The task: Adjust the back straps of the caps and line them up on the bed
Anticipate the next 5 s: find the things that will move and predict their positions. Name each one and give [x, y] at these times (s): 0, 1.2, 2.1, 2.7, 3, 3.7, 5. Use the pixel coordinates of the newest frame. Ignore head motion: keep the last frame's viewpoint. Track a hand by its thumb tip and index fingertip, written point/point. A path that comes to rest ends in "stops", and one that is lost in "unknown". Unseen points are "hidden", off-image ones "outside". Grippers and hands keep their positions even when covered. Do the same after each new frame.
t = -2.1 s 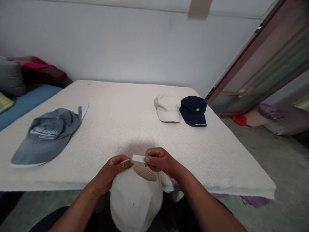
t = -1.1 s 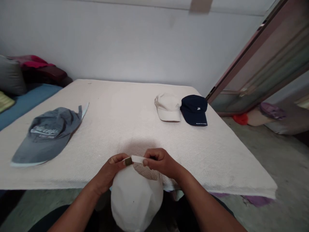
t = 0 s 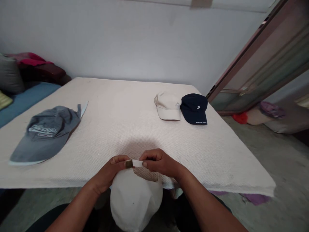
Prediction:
left hand: [132, 163]/[130, 165] [135, 163]/[133, 167] [134, 162]/[135, 164] [134, 166]/[137, 164] [134, 166]/[137, 165] [134, 165]/[134, 165] [137, 172]/[138, 164]
right hand: [143, 164]/[140, 166] [141, 163]/[142, 166] [138, 160]/[137, 160] [139, 163]/[133, 157] [139, 164]/[133, 159] [139, 166]/[142, 169] [140, 167]/[134, 162]

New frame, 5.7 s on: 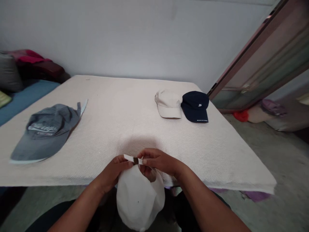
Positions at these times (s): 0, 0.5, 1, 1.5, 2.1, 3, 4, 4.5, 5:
white cap with CK logo: [140, 196] [141, 196] [141, 196] [133, 186] [140, 167] [135, 112] [141, 100] [143, 103] [143, 103]
left hand: [135, 164]/[137, 165] [138, 169]/[137, 161] [139, 165]/[138, 169] [117, 148]/[120, 152] [122, 140]/[129, 136] [120, 130]/[127, 128] [121, 134]/[122, 133] [98, 137]/[98, 135] [9, 163]/[17, 160]
right hand: [141, 163]/[139, 162] [138, 165]/[143, 167] [137, 164]/[142, 167] [146, 154]/[147, 158] [161, 130]/[155, 135] [155, 121]/[150, 116] [150, 109]/[149, 110] unknown

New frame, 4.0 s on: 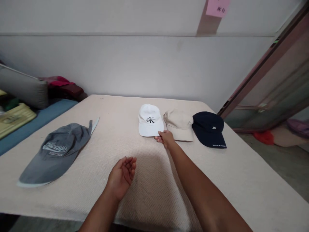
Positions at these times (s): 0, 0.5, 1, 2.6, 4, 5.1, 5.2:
grey cap with white lettering: [58, 151] [58, 151] [58, 151] [76, 141] [159, 229] outside outside
left hand: [129, 159]/[131, 158] [106, 162]/[106, 160] [16, 186]/[24, 183] [74, 161]/[71, 162] unknown

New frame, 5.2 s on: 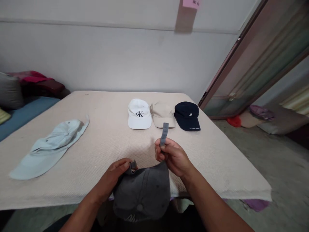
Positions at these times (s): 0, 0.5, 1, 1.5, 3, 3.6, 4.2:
left hand: [131, 162]/[136, 169] [137, 165]/[139, 165] [137, 165]/[137, 165] [135, 165]/[135, 163] [135, 164]/[133, 161] [137, 170]/[137, 166] [140, 172]/[142, 167]
right hand: [160, 146]/[157, 144] [155, 153]/[153, 154] [146, 160]/[147, 162] [143, 167]/[143, 171] [142, 164]/[143, 167] [142, 169]/[143, 169] [139, 171]/[136, 168]

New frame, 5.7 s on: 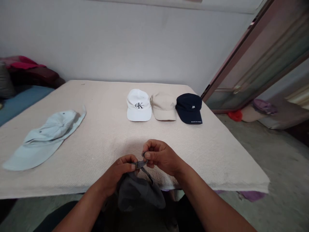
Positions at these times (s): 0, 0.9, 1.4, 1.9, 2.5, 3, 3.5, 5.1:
left hand: [136, 167]/[136, 165] [141, 168]/[140, 165] [144, 167]/[143, 165] [143, 164]/[140, 164] [143, 167]/[141, 167] [143, 170]/[143, 170] [142, 171]/[142, 171] [139, 168]/[141, 169]
right hand: [144, 156]/[145, 153] [145, 165]/[142, 162] [147, 165]/[143, 163] [147, 164]/[143, 162] [147, 164]/[142, 163] [147, 166]/[141, 165] [148, 171]/[143, 167] [145, 171]/[141, 166]

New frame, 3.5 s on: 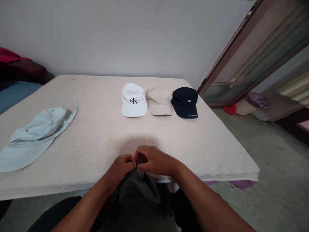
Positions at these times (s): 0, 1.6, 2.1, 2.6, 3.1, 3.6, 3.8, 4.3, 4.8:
grey cap with white lettering: [138, 186] [137, 186] [136, 184] [136, 185] [137, 184] [136, 184] [137, 183] [136, 187] [163, 175]
left hand: [137, 167]/[137, 167] [134, 164]/[135, 165] [135, 160]/[134, 161] [135, 164]/[134, 165] [132, 161]/[132, 163] [136, 159]/[137, 162] [132, 156]/[133, 158] [136, 160]/[138, 159] [144, 162]/[146, 163]
right hand: [142, 167]/[137, 163] [140, 167]/[135, 162] [138, 166]/[135, 159] [139, 167]/[134, 162] [139, 164]/[136, 159] [140, 163]/[136, 160] [140, 163]/[137, 159] [140, 164]/[136, 158] [179, 134]/[176, 131]

